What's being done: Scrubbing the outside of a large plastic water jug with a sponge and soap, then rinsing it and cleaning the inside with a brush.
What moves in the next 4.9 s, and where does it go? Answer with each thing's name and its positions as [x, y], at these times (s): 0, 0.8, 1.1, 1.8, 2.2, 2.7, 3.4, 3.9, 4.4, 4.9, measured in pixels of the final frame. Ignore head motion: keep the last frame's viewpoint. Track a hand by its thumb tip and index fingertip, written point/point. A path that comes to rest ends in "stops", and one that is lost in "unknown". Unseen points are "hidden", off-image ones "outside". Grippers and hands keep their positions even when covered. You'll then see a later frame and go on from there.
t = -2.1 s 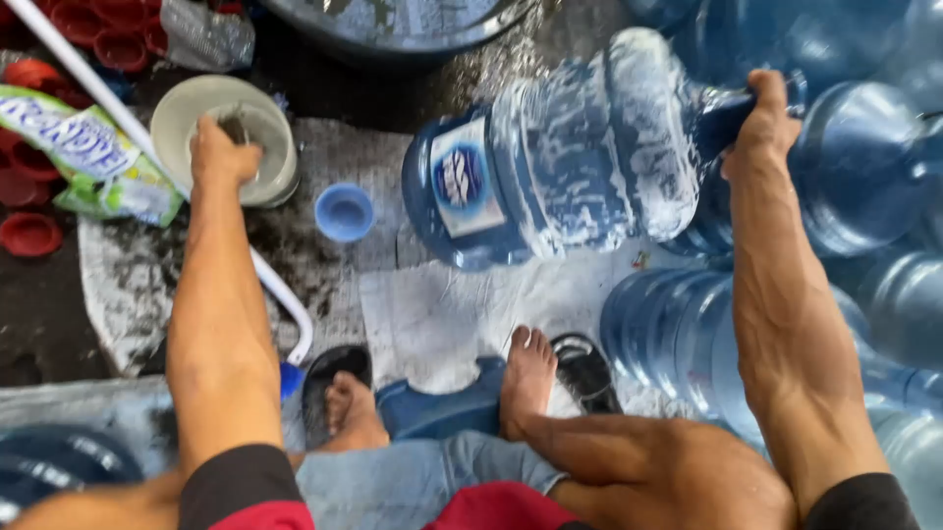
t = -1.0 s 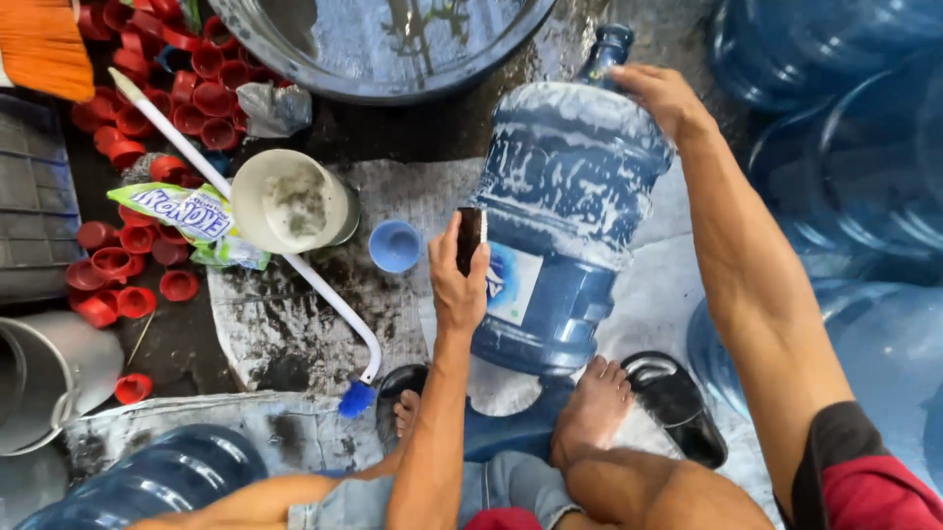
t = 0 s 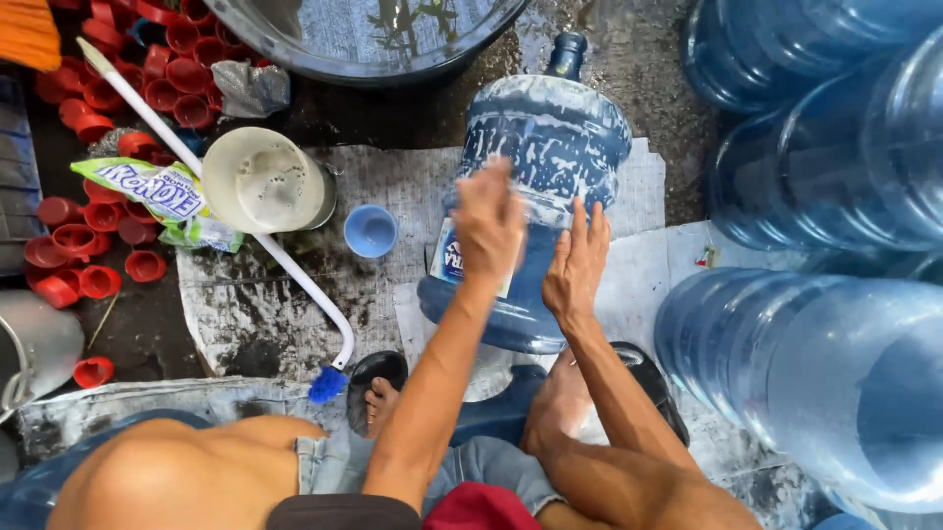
soapy blue water jug with label: [528, 209] [519, 220] [523, 222] [516, 213] [499, 215] [489, 216] stops
small dark scrub brush: [491, 180] [485, 230] [509, 230] [581, 230] [588, 237] [555, 250] [553, 268] [566, 252] [578, 237] [505, 235]
left hand: [515, 195]/[513, 163] [490, 247]/[464, 202] [508, 249]/[472, 206] [518, 285]/[473, 244] [490, 285]/[438, 239] [475, 288]/[422, 235] stops
right hand: [566, 235]/[576, 200] [553, 227]/[553, 194] [509, 258]/[514, 211] [555, 239]/[581, 204] [575, 244]/[597, 216] [541, 265]/[566, 228] [532, 282]/[563, 246] [554, 265]/[579, 233] [564, 249]/[588, 219] [485, 257]/[503, 207]

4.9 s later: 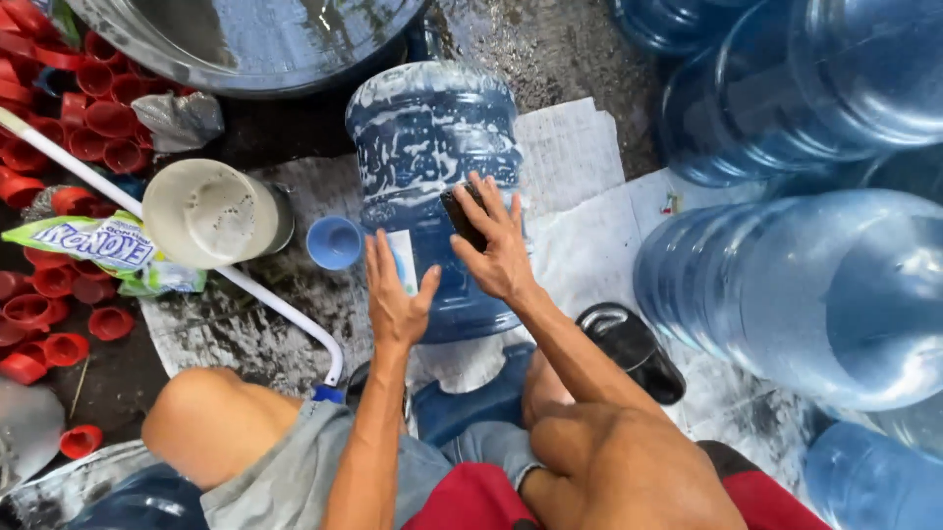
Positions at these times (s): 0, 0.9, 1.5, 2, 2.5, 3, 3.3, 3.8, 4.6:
soapy blue water jug with label: [439, 199] [463, 203] [457, 199] [462, 199] [457, 196] [455, 204] [457, 204] [464, 211] [471, 201]
small dark scrub brush: [464, 216] [527, 222] [531, 200] [555, 202] [533, 207] [536, 205] [522, 224] [562, 236] [560, 234]
left hand: [443, 271]/[381, 232] [443, 242]/[417, 208] [438, 232]/[426, 193] [433, 229]/[417, 193] [415, 224]/[398, 191] [402, 227]/[382, 196] [405, 228]/[384, 199] [384, 221]/[379, 223] [473, 222]/[445, 186]
right hand: [448, 242]/[456, 189] [511, 243]/[527, 187] [512, 218]/[528, 175] [551, 211]/[561, 187] [521, 224]/[535, 183] [529, 219]/[544, 183] [506, 241]/[523, 196] [567, 226]/[556, 228] [558, 235]/[565, 215]

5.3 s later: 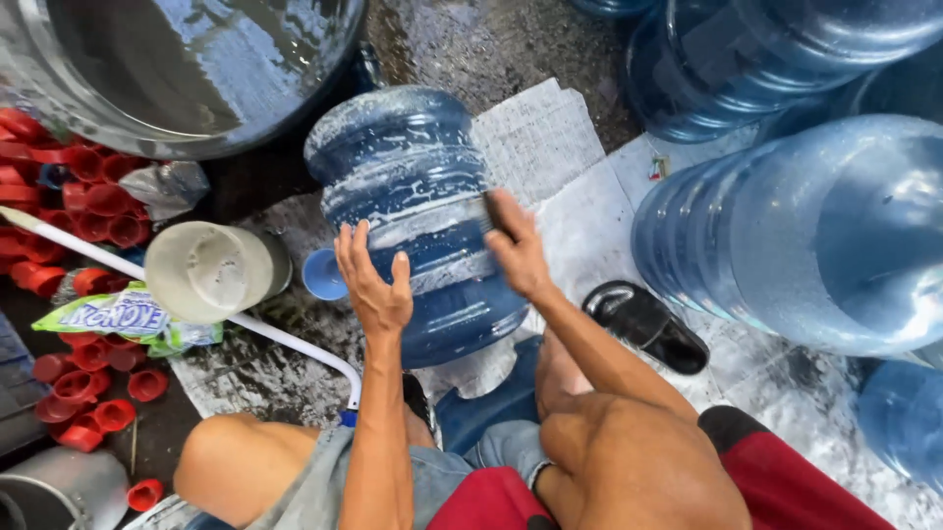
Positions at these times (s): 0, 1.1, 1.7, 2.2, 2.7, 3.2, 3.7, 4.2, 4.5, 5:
soapy blue water jug with label: [414, 224] [411, 231] [402, 231] [441, 216] [431, 219] [416, 223] [419, 226] [417, 218] stops
small dark scrub brush: [498, 215] [491, 233] [501, 248] [522, 207] [529, 191] [511, 223] [539, 218] [479, 220] [489, 221] [527, 219]
left hand: [395, 250]/[361, 221] [394, 258]/[357, 232] [356, 260]/[328, 237] [381, 261]/[371, 254] [434, 241]/[393, 213] [413, 251]/[368, 225] [414, 253]/[370, 228] [406, 255]/[384, 218] [413, 250]/[393, 216] [402, 257]/[385, 222]
right hand: [488, 233]/[495, 193] [484, 255]/[489, 208] [496, 248]/[495, 226] [520, 207]/[521, 171] [527, 213]/[538, 161] [515, 206]/[501, 191] [548, 201]/[534, 195] [453, 246]/[477, 186] [465, 251]/[489, 189] [509, 224]/[525, 194]

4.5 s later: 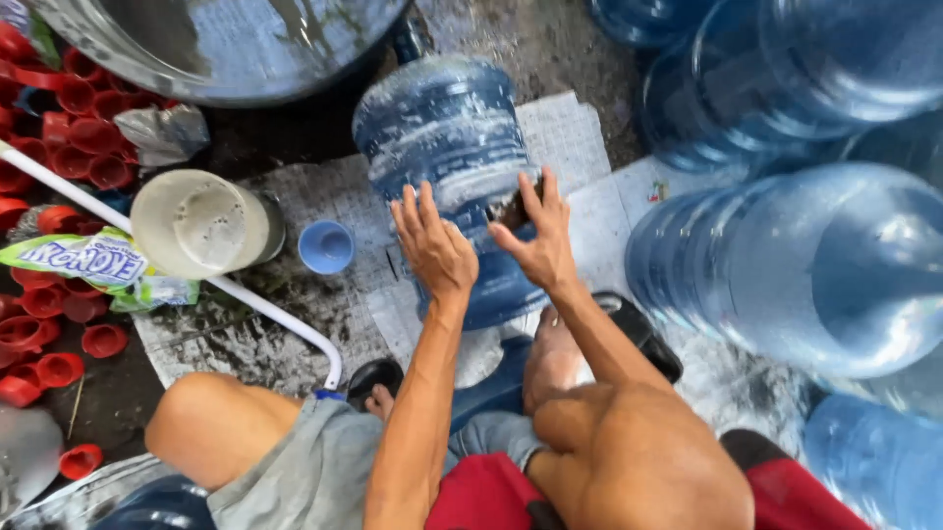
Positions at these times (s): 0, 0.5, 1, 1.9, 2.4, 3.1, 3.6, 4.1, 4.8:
soapy blue water jug with label: [454, 188] [453, 192] [453, 188] [454, 187] [461, 174] [449, 189] [467, 188] [476, 192] [471, 195]
small dark scrub brush: [516, 206] [549, 211] [567, 239] [554, 247] [501, 264] [389, 232] [211, 220] [218, 221] [387, 288]
left hand: [438, 223]/[425, 185] [427, 227]/[417, 189] [436, 222]/[423, 187] [428, 221]/[413, 184] [471, 234]/[457, 193] [403, 259]/[367, 227] [227, 235]/[209, 216] [228, 230]/[224, 228] [405, 312]/[375, 262]
right hand: [487, 232]/[520, 175] [533, 213]/[550, 187] [550, 238]/[573, 215] [535, 256]/[563, 223] [477, 314]/[526, 224] [452, 331]/[459, 242] [439, 324]/[437, 237] [449, 326]/[448, 242] [453, 328]/[455, 243]

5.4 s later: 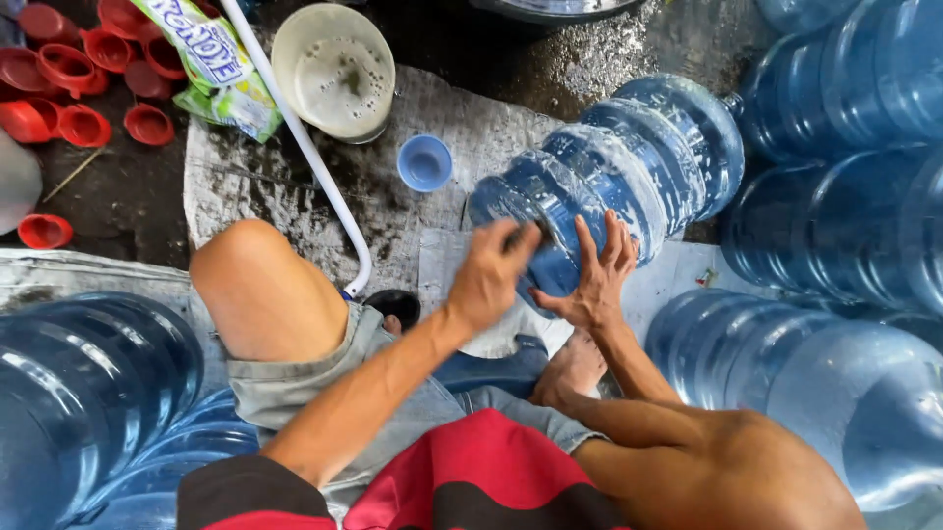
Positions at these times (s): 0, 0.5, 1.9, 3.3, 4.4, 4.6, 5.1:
soapy blue water jug with label: [611, 184] [613, 192] [614, 193] [619, 193] [630, 202] [636, 206] [641, 210]
small dark scrub brush: [523, 236] [492, 211] [502, 175] [514, 237] [546, 232] [518, 202] [548, 181]
left hand: [531, 259]/[546, 229] [501, 239]/[495, 204] [500, 194]/[499, 167] [516, 264]/[521, 229] [552, 253]/[563, 226] [517, 221]/[524, 192] [552, 196]/[567, 182]
right hand: [526, 293]/[577, 220] [525, 289]/[579, 219] [530, 294]/[583, 227] [528, 298]/[580, 228] [544, 317]/[608, 257] stops

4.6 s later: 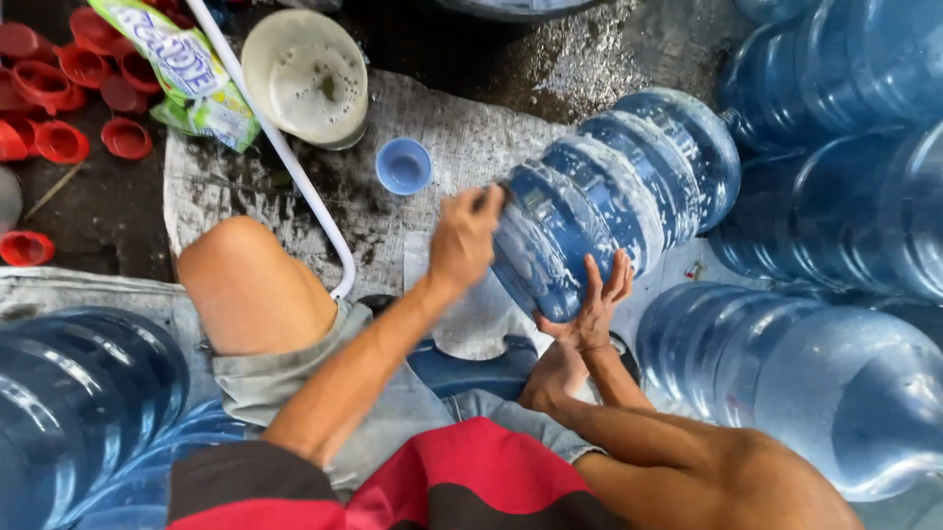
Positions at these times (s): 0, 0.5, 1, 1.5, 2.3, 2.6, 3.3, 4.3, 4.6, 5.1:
soapy blue water jug with label: [613, 199] [619, 203] [621, 195] [613, 191] [613, 189] [617, 188] [627, 193] [618, 179] [619, 190] [618, 177]
small dark scrub brush: [494, 199] [523, 177] [515, 187] [533, 211] [467, 211] [474, 226] [522, 208] [540, 199] [530, 200] [507, 190]
left hand: [494, 219]/[500, 189] [528, 192]/[542, 177] [513, 205]/[522, 178] [532, 231]/[540, 203] [472, 231]/[459, 207] [485, 238]/[456, 208] [527, 231]/[526, 202] [543, 217]/[539, 186] [529, 219]/[528, 186] [503, 213]/[503, 181]
right hand: [526, 318]/[588, 254] [526, 314]/[591, 257] [534, 320]/[595, 259] [528, 304]/[586, 237] [527, 300]/[581, 235] [529, 296]/[587, 232] [540, 302]/[604, 246] [568, 322]/[610, 252] [552, 320]/[609, 267] [519, 276]/[567, 201]

